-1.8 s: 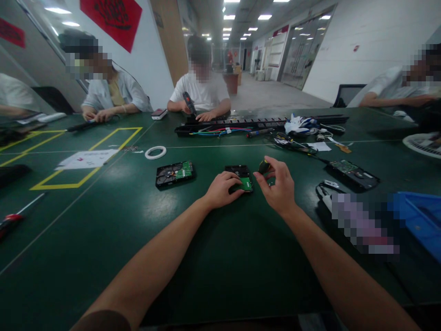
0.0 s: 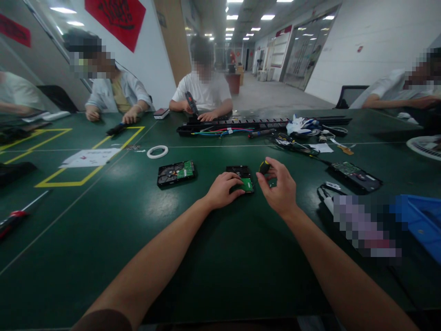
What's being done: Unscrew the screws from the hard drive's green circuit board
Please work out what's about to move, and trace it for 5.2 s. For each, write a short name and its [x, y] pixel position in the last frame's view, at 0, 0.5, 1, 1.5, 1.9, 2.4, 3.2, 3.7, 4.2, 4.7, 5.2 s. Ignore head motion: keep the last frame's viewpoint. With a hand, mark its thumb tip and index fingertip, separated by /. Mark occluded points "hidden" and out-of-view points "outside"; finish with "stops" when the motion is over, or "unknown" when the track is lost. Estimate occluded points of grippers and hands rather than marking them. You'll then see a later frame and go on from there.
left hand: [243, 191]/[244, 184] [243, 191]/[245, 185] [243, 191]/[244, 185] [243, 191]/[244, 185] [243, 192]/[244, 184] [243, 191]/[244, 184] [243, 192]/[243, 172] [243, 191]/[241, 169] [243, 191]/[241, 168] [241, 187]/[242, 172] [225, 175]/[231, 171]

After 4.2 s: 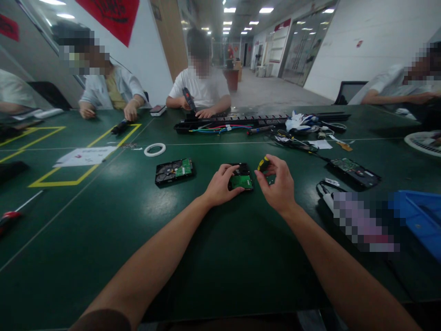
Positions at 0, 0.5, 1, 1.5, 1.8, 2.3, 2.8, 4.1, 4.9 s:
left hand: [242, 188]/[240, 165] [240, 184]/[241, 169] [224, 172]/[231, 168] [228, 170]/[231, 172] stops

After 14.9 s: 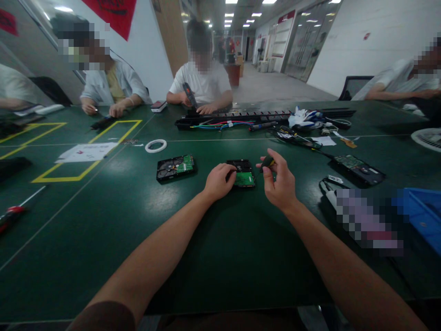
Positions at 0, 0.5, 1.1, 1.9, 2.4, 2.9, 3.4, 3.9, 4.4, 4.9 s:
left hand: [234, 173]/[237, 171] [248, 189]/[250, 181] stops

